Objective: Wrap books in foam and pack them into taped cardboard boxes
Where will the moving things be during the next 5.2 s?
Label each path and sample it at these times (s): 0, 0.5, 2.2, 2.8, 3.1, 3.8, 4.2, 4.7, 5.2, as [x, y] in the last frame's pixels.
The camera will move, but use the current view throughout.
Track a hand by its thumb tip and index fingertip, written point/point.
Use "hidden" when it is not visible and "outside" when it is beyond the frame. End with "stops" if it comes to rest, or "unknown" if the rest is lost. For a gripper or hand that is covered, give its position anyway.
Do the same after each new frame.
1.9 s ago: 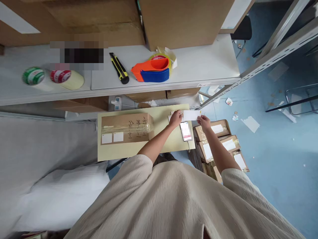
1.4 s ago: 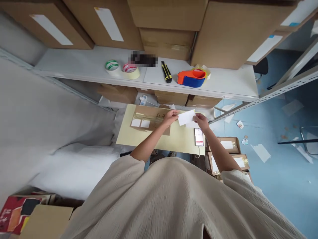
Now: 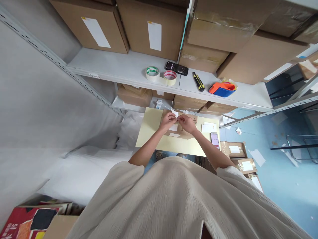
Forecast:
white shipping label: [175, 114] [176, 114] [175, 112] [158, 111] [157, 111] [172, 110] [180, 118] [179, 122] [179, 123]
label backing paper: hidden hidden [149, 114] [122, 116] hidden hidden hidden hidden hidden
left hand: [179, 119]/[174, 116] [179, 118]/[174, 117] [143, 116]/[144, 116] [124, 122]/[122, 119] [131, 120]/[129, 118] [165, 109]/[163, 111] [174, 118]/[172, 115] [171, 122]/[171, 117] [171, 123]/[175, 119]
right hand: [178, 120]/[177, 120] [179, 120]/[177, 120] [184, 110]/[184, 114] [160, 110]/[163, 112] [159, 110]/[162, 113] [181, 115]/[181, 115] [188, 121]/[187, 121] [186, 127]/[184, 126] [184, 126]/[182, 125]

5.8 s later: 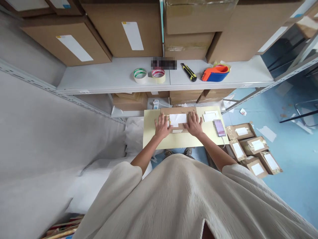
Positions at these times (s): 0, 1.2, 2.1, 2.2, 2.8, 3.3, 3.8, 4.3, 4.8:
white shipping label: [178, 119] [256, 121] [261, 126] [259, 127] [260, 130] [260, 130] [260, 130] hidden hidden
taped cardboard box with handwriting: [178, 119] [254, 120] [258, 125] [256, 126] [258, 129] [258, 129] [258, 129] hidden hidden
left hand: [172, 126]/[169, 116] [234, 120]/[237, 111] [251, 132]/[245, 126] [251, 133]/[244, 127] [243, 131]/[239, 125] [214, 127]/[212, 122] [174, 130]/[172, 126] [159, 147]/[156, 144] [147, 178]/[142, 174]
right hand: [185, 123]/[188, 113] [272, 130]/[287, 126] [273, 124]/[274, 121] [270, 124]/[270, 122] [252, 132]/[252, 129] [234, 124]/[232, 120] [188, 121]/[186, 119] [169, 129]/[166, 129] [152, 151]/[150, 152]

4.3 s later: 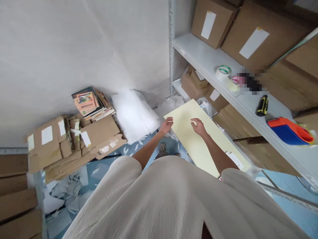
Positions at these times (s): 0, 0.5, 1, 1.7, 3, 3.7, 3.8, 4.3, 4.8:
small pink book: [85, 101] [85, 101] [85, 101] [84, 102] [154, 110] [195, 136] [195, 136] [197, 137] [197, 133]
left hand: [173, 122]/[173, 119] [147, 126]/[148, 122] [112, 122]/[112, 118] [90, 112]/[87, 108] [150, 111]/[149, 103] [188, 132]/[189, 129] [188, 133]/[189, 130] [190, 132]/[195, 133] [185, 136]/[190, 137]
right hand: [192, 122]/[189, 121] [167, 119]/[165, 118] [127, 114]/[127, 115] [94, 106]/[96, 104] [160, 116]/[159, 113] [197, 138]/[196, 139] [197, 138]/[197, 139] [199, 144]/[200, 143] [198, 139]/[201, 136]

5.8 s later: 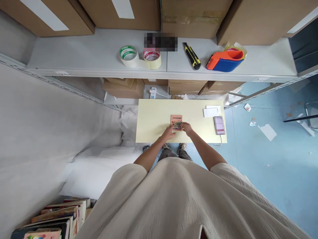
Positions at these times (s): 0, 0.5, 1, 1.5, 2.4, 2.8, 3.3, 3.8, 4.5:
small pink book: [176, 122] [179, 121] [175, 121] [171, 122] [170, 121] [170, 121] [162, 116] [150, 111] [146, 108]
left hand: [176, 134]/[177, 125] [179, 126]/[179, 123] unknown

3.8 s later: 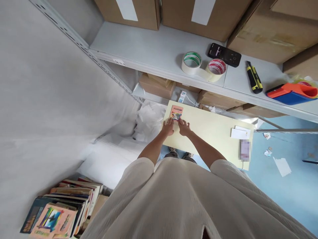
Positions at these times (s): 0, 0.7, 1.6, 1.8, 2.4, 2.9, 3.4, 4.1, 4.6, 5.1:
orange and blue tape dispenser: [293, 92] [293, 92] [293, 92] [293, 92] [288, 96] [244, 128] [218, 141] stops
crumpled scrap of tape and paper: hidden hidden hidden hidden hidden [257, 123] [227, 135] [227, 137] [234, 139] [234, 135]
left hand: [173, 131]/[174, 119] [169, 127]/[172, 117] [195, 135]/[198, 127] [201, 137]/[204, 129] [203, 141]/[205, 136] [213, 140]/[217, 137] [208, 149]/[211, 145] [217, 146]/[220, 145] [218, 144]/[219, 145] [219, 145]/[224, 143]
right hand: [180, 131]/[177, 120] [182, 130]/[179, 119] [226, 139]/[223, 131] [257, 126]/[261, 115] [281, 103]/[285, 93] [242, 134]/[240, 127] [218, 145]/[214, 140] [226, 146]/[223, 142] [228, 149]/[225, 146] [231, 146]/[225, 145]

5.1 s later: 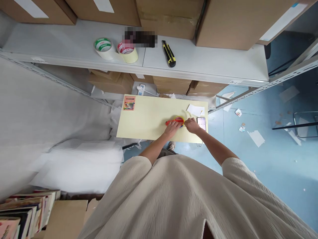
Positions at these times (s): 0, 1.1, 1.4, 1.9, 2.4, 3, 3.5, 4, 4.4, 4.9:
crumpled scrap of tape and paper: [188, 116] [175, 107] [143, 126] [107, 148] hidden hidden hidden hidden hidden hidden
left hand: [176, 127]/[182, 125] [168, 129]/[171, 125] [143, 140]/[144, 136] [116, 174]/[115, 169] [100, 200]/[98, 195] [92, 212]/[90, 207] [101, 183]/[99, 177] [111, 175]/[107, 170] [110, 176]/[107, 170] [108, 180]/[106, 172]
right hand: [187, 126]/[184, 126] [179, 119]/[176, 120] [152, 132]/[151, 135] [121, 150]/[115, 149] [105, 176]/[98, 175] [96, 185]/[92, 187] [107, 165]/[104, 164] [102, 168]/[100, 168] [99, 169]/[98, 167] [99, 169]/[101, 165]

